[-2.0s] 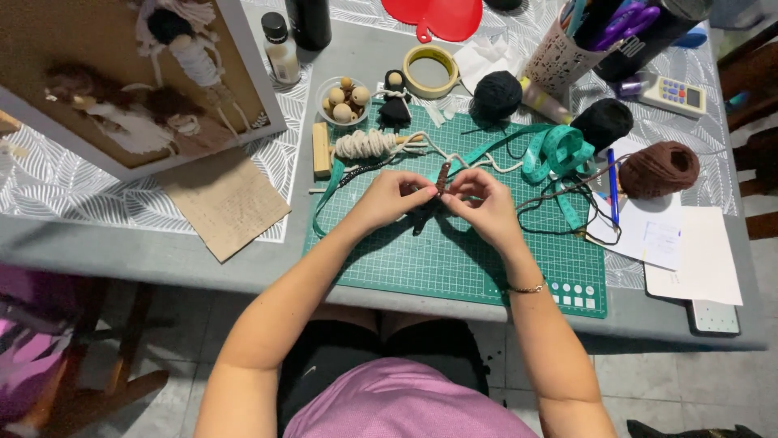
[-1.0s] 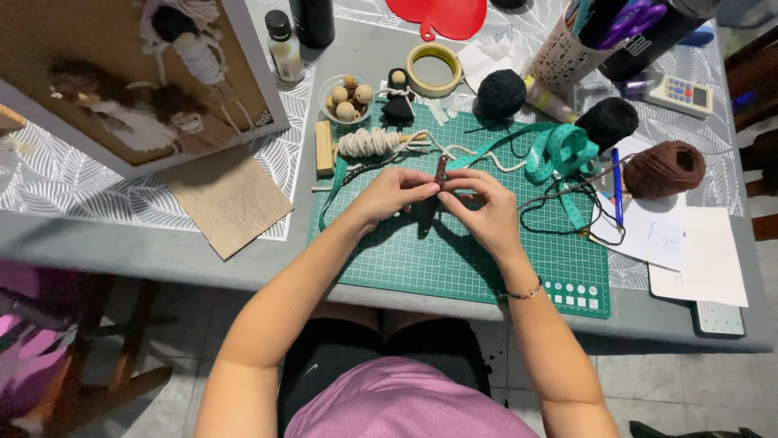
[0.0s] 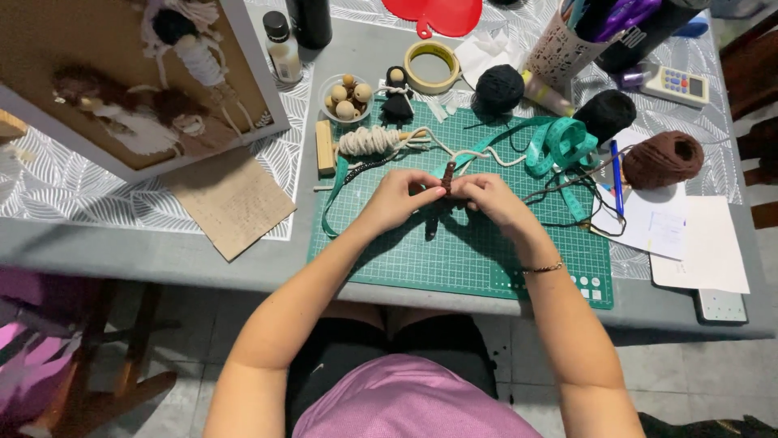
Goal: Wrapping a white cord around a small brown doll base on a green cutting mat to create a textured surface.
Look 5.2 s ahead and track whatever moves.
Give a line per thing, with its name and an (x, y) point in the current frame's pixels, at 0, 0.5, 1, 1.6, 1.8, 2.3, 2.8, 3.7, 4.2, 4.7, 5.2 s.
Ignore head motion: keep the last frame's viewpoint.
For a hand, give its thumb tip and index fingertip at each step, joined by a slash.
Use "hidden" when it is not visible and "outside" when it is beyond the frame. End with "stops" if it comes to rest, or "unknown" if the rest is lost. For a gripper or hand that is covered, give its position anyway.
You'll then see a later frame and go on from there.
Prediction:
brown and black yarn doll base with white cord ends: (442, 197) (439, 194) (436, 199) (426, 195) (427, 195) (428, 197) (430, 198) (432, 196) (434, 194) stops
left hand: (444, 193)/(444, 186) (441, 190)/(440, 183) (429, 189)/(427, 189) (418, 188)/(411, 187) (404, 187)/(396, 187) (421, 190)/(417, 187) (414, 186)/(416, 186) (428, 188)/(423, 185) (429, 190)/(425, 188) (428, 188)/(424, 185) (436, 187)/(435, 179)
right hand: (457, 188)/(444, 193) (443, 202)/(456, 181) (451, 193)/(450, 187) (442, 201)/(438, 188) (441, 201)/(436, 190) (442, 192)/(436, 186) (439, 185)/(434, 182) (440, 190)/(439, 184) (447, 189)/(444, 183) (448, 191)/(447, 189) (444, 190)/(441, 185)

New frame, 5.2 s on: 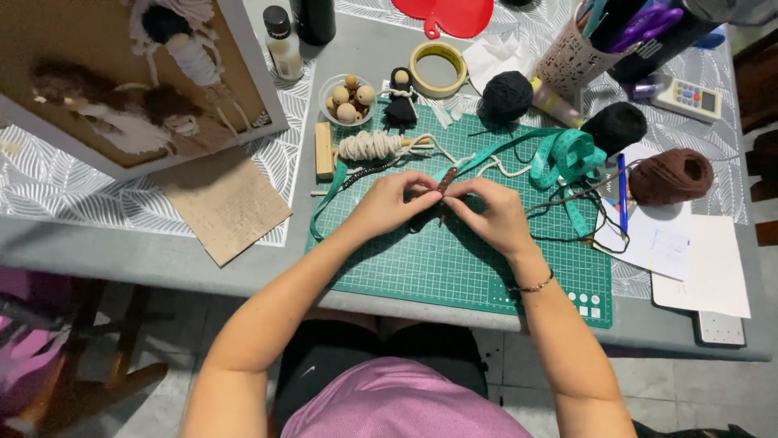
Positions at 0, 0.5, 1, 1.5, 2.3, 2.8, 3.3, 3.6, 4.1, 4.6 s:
brown and black yarn doll base with white cord ends: (438, 201) (440, 205) (442, 211) stops
left hand: (438, 198)/(438, 189) (439, 197)/(443, 192) (443, 207)/(442, 201) (454, 205)/(457, 206) (449, 208)/(455, 211) (465, 193)/(467, 200) (460, 197)/(464, 203) (460, 201)/(462, 207) (459, 202)/(460, 209) (454, 200)/(460, 186)
right hand: (447, 201)/(444, 196) (453, 202)/(448, 196) (475, 177)/(470, 167) (465, 186)/(465, 181) (470, 184)/(470, 184) (469, 185)/(468, 183) (467, 186)/(466, 185) (465, 189)/(464, 187) (466, 189)/(466, 186) (472, 177)/(476, 176)

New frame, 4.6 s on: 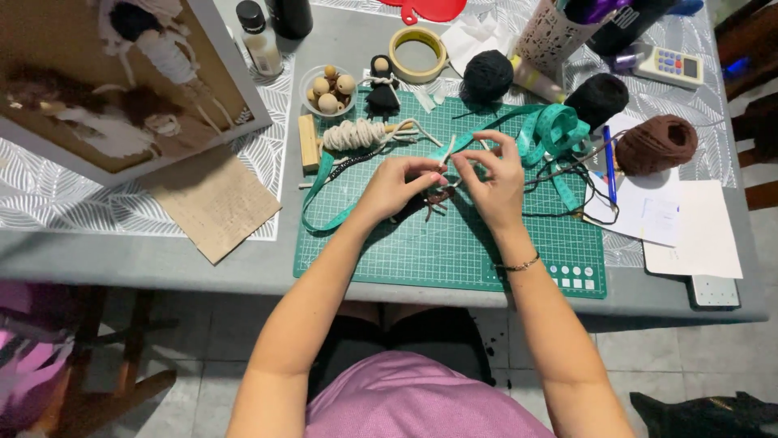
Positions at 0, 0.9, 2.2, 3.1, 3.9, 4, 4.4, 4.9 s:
brown and black yarn doll base with white cord ends: (430, 196) (438, 192) (437, 195) (438, 194) (439, 188) (440, 187) stops
left hand: (441, 180)/(446, 167) (447, 180)/(448, 192) (453, 171)/(458, 184) (452, 170)/(451, 191) (443, 172)/(449, 191) (438, 176)/(445, 186) (446, 183)/(446, 179) (442, 180)/(440, 185)

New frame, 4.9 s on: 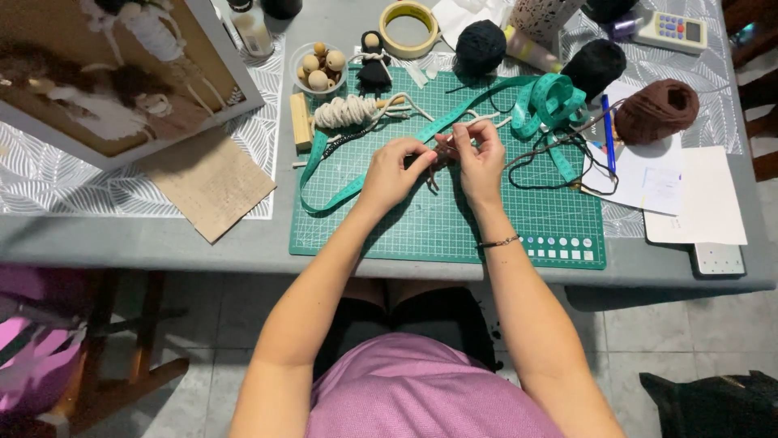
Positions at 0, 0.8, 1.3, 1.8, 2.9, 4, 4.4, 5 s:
left hand: (435, 153)/(434, 158) (442, 148)/(442, 158) (436, 140)/(435, 164) (450, 144)/(452, 151) (439, 170)/(440, 160) (437, 160)/(441, 149) (438, 155)/(440, 146) (439, 154)/(441, 147)
right hand: (458, 124)/(459, 130) (456, 124)/(458, 129) (454, 123)/(457, 131) (457, 124)/(458, 130) (458, 125)/(458, 129) (439, 169)/(451, 135) (444, 162)/(455, 135) (444, 162)/(443, 143)

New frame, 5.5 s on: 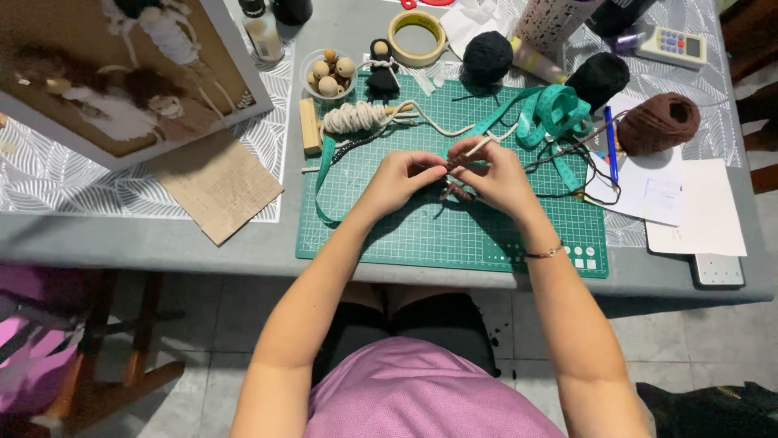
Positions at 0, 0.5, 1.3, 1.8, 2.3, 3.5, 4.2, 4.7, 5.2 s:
left hand: (446, 172)/(449, 165) (448, 181)/(450, 171) (445, 164)/(445, 174) (452, 185)/(453, 180) (458, 179)/(459, 170) (468, 175)/(464, 185) (460, 182)/(462, 178) (459, 182)/(455, 188) (464, 173)/(465, 181)
right hand: (452, 173)/(451, 151) (450, 169)/(452, 156) (473, 172)/(458, 164) (468, 176)/(465, 168) (467, 163)/(468, 153) (479, 156)/(476, 159) (464, 156)/(464, 157) (475, 152)/(473, 159) (465, 158)/(463, 166)

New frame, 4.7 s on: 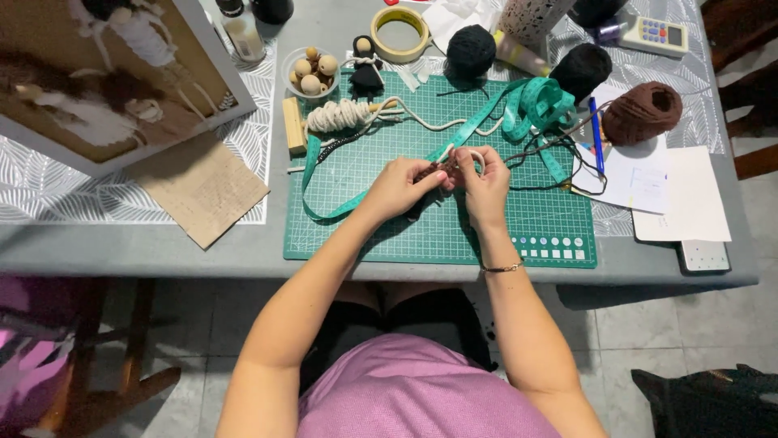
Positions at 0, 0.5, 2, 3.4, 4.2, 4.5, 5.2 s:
brown and black yarn doll base with white cord ends: (439, 178) (435, 180) (437, 177) (434, 188) (428, 188) stops
left hand: (448, 177)/(445, 182) (453, 167)/(454, 175) (448, 177)/(445, 186) (456, 173)/(457, 172) (439, 186)/(445, 167) (441, 192)/(446, 173) (437, 197)/(441, 163)
right hand: (464, 146)/(462, 153) (454, 152)/(452, 160) (468, 147)/(469, 146) (453, 156)/(454, 156) (444, 173)/(452, 151) (443, 165)/(449, 152) (430, 177)/(438, 160)

